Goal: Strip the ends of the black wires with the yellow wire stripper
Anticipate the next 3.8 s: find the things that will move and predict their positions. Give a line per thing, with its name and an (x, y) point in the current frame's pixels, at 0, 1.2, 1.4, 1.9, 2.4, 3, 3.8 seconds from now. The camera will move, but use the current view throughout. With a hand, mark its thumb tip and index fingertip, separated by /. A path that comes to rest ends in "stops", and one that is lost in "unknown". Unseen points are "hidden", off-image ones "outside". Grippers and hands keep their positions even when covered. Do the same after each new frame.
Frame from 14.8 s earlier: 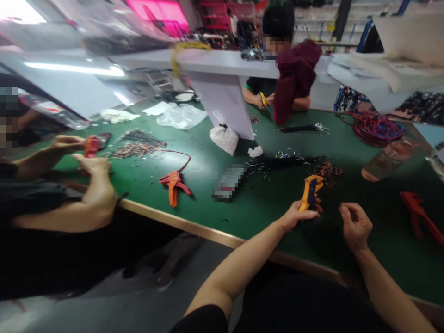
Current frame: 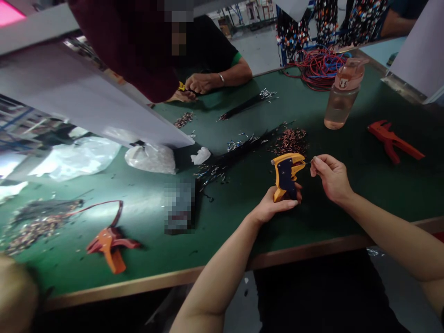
thin black wire: (312, 161) (310, 161) (311, 159) (308, 165) (296, 179) stops
left hand: (297, 205)/(300, 188) (301, 195)/(292, 198) (295, 194)/(293, 190) (297, 197)/(297, 182) (300, 199)/(298, 193) (300, 195)/(297, 195) (304, 194)/(291, 201)
right hand: (312, 158)/(311, 165) (309, 158)/(310, 166) (310, 157)/(311, 165) (307, 166)/(306, 170) (299, 181)/(294, 181) stops

